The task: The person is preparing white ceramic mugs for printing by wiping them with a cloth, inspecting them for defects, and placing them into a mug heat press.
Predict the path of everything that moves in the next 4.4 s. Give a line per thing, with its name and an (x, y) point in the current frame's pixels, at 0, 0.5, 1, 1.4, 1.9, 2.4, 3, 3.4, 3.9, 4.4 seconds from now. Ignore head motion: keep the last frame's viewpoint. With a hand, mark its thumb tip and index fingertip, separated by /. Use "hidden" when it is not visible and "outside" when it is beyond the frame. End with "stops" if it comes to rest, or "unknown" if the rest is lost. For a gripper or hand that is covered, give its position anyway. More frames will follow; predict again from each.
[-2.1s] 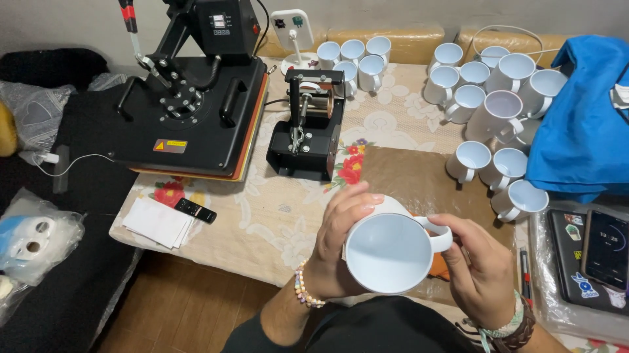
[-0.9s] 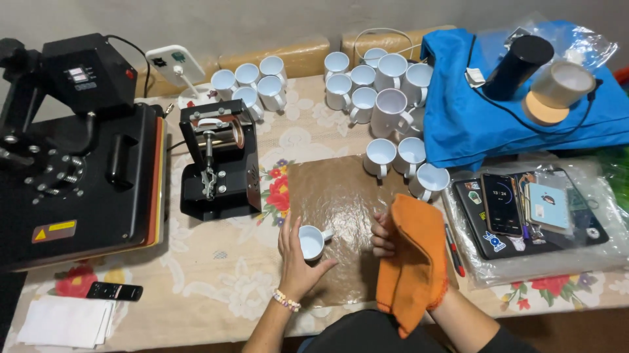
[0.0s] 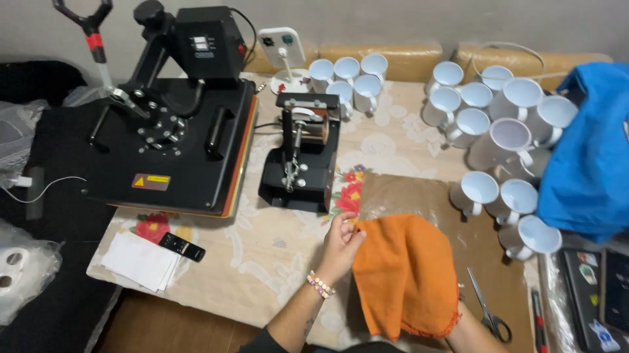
white ceramic mug: (307, 122) (307, 122) (307, 122) hidden hidden hidden (381, 151) (460, 267) (433, 192) (438, 178)
orange cloth: (406, 275) (381, 192) (358, 118) (307, 129) (314, 126) (344, 132) (412, 180) (483, 327) (422, 237) (418, 222)
mug press lever with black grip: (288, 131) (290, 123) (269, 206) (289, 229) (292, 231) (290, 228) (288, 227) stops
left hand: (361, 234)/(353, 213) (295, 117)/(286, 108) (286, 206)/(275, 216) (293, 244)/(294, 249) (297, 244)/(300, 248) (297, 242)/(298, 248) (296, 247)/(298, 249) stops
right hand: (415, 255)/(413, 248) (383, 179)/(384, 174) (349, 108)/(348, 106) (300, 123)/(305, 109) (310, 120)/(303, 118) (341, 125)/(335, 120) (419, 171)/(425, 161) (484, 309)/(493, 306) (436, 221)/(440, 222) (434, 206)/(446, 207)

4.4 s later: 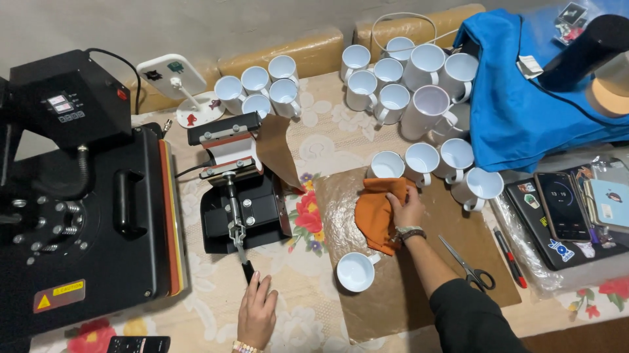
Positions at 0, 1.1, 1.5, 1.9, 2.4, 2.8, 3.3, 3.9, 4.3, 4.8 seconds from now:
orange cloth: (380, 213) (423, 236) stops
mug press lever with black grip: (250, 275) (247, 291) stops
small brown protective sheet: (277, 150) (270, 157) (307, 194) (321, 227) (335, 233) stops
white paper sheet: (233, 152) (233, 152) (233, 152) (233, 152) (233, 152) (233, 152) (233, 152) (233, 152) (233, 152) (253, 157)
black-handled scissors: (469, 269) hidden hidden (465, 279) (464, 272) (459, 269) (502, 319) (332, 183) (260, 156) (285, 156)
left hand: (267, 297)/(274, 294) (287, 191)/(289, 191) (311, 227)/(311, 233) (288, 266)/(289, 268) (298, 256)/(286, 247) (322, 268)/(317, 256) (442, 326)/(445, 301) (320, 304)/(301, 285) (281, 307)/(283, 297) (273, 305)/(279, 297)
right hand: (390, 193)/(401, 189) (457, 274)/(461, 258) (452, 265)/(450, 255) (475, 271)/(481, 244) (462, 284)/(472, 259) (459, 295)/(469, 268) (527, 340)/(499, 314) (332, 197)/(334, 186) (264, 165)/(265, 159) (286, 166)/(285, 159)

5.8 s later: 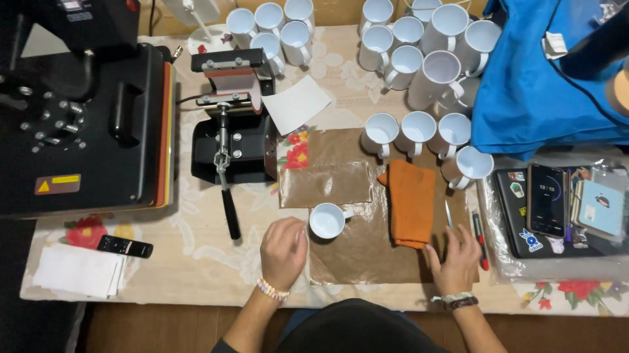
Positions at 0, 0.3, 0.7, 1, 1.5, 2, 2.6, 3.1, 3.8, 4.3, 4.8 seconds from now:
white ceramic mug: (327, 221) (328, 222) (332, 219) (339, 200) (340, 207) (326, 223) (322, 229) (333, 217) (310, 229) (304, 242) (311, 242)
small brown protective sheet: (325, 184) (329, 184) (330, 183) (319, 191) (335, 207) (332, 231) (331, 236) (332, 220) (316, 236) (311, 242) (326, 245)
black-handled scissors: (450, 221) (455, 244) stops
left hand: (299, 230)/(302, 221) (292, 206)/(277, 205) (294, 199)/(290, 200) (316, 218)/(314, 217) (332, 222)/(323, 213) (341, 235)/(321, 193) (340, 245)/(291, 178) (338, 228)/(293, 193) (304, 234)/(316, 204) (300, 247)/(334, 206) (321, 260)/(323, 201)
right hand: (427, 244)/(444, 227) (354, 226)/(352, 205) (353, 223)/(355, 219) (353, 192)/(355, 202) (342, 202)/(353, 216) (339, 212)/(351, 225) (333, 230)/(351, 236) (343, 213)/(361, 225) (356, 243)/(367, 213) (331, 294)/(350, 249) (349, 260)/(352, 245)

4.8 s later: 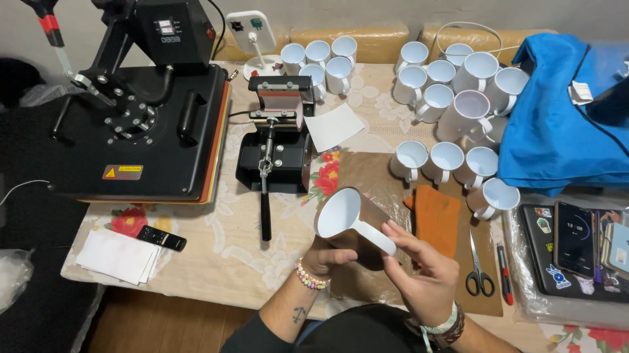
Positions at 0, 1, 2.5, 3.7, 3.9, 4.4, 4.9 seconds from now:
white ceramic mug: (354, 227) (367, 245) (375, 215) (376, 219) (377, 219) (380, 222) (376, 226)
small brown protective sheet: (358, 243) (359, 258) (375, 241) (375, 247) (377, 247) (382, 235) (366, 228)
left hand: (355, 252)/(359, 202) (353, 250)/(379, 197) (376, 237)/(354, 224) (394, 251)/(368, 189) (395, 253)/(366, 188) (388, 233)/(373, 191) (366, 216)/(378, 196)
right hand: (383, 252)/(388, 237) (388, 273)/(397, 242) (394, 265)/(397, 240) (408, 244)/(415, 228) (410, 244)/(426, 218) (403, 250)/(417, 219) (376, 271)/(415, 224)

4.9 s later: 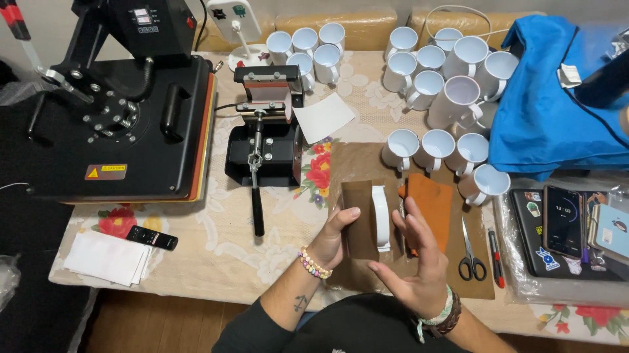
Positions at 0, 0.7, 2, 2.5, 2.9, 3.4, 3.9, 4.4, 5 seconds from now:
white ceramic mug: (370, 220) (369, 219) (369, 223) (367, 245) (370, 254) (391, 221) (404, 229) (394, 210) (360, 224)
small brown protective sheet: (359, 222) (362, 224) (380, 192) (372, 280) (375, 291) (401, 196) (416, 207) (393, 229) (367, 228)
white paper sheet: (324, 118) (324, 118) (324, 118) (324, 118) (324, 118) (324, 118) (326, 117) (340, 190) (349, 217)
left hand: (358, 210)/(370, 188) (370, 219)/(366, 185) (389, 259)/(328, 187) (373, 286)/(345, 190) (379, 281)/(347, 202) (326, 174)/(327, 167) (318, 143)/(321, 149) (322, 217)/(330, 231) (340, 232)/(341, 234)
right hand: (370, 265)/(408, 217) (387, 245)/(389, 238) (396, 237)/(401, 227) (401, 248)/(410, 215) (401, 255)/(403, 236) (416, 238)/(420, 227) (425, 249)/(434, 232) (410, 224)/(415, 217) (372, 227)/(377, 227)

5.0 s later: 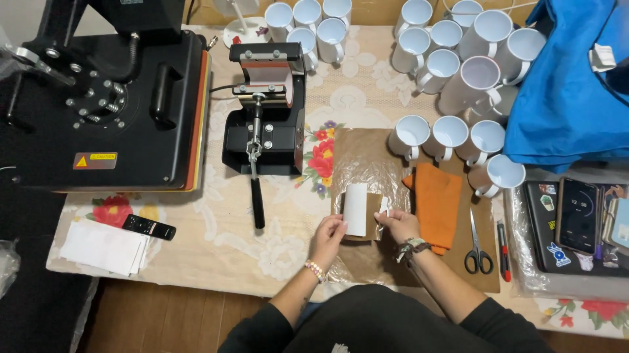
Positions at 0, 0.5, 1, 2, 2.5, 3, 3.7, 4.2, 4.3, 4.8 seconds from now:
white ceramic mug: (365, 214) (358, 208) (360, 244) (365, 310) (371, 278) (373, 263) (369, 193) (377, 149) stops
small brown protective sheet: (371, 218) (368, 182) (369, 206) (329, 339) (406, 285) (396, 276) (390, 190) (384, 141) (385, 140) (365, 120)
white paper sheet: (355, 210) (359, 225) (368, 330) outside outside (475, 340) (425, 209) (417, 146) (419, 144) (387, 192)
left hand: (344, 223)/(345, 225) (361, 240)/(353, 193) (376, 285)/(361, 205) (373, 306)/(374, 250) (370, 339)/(391, 227) (378, 319)/(381, 218) (374, 237)/(396, 162) (367, 187)/(398, 129) (369, 186)/(398, 130) (393, 196)/(369, 130)
right hand: (376, 216)/(382, 217) (375, 216)/(383, 210) (398, 260)/(403, 243) (424, 322)/(476, 263) (399, 328)/(448, 288) (412, 311)/(424, 290) (395, 229)/(418, 206) (377, 183)/(396, 178) (377, 183)/(395, 180) (397, 188)/(417, 173)

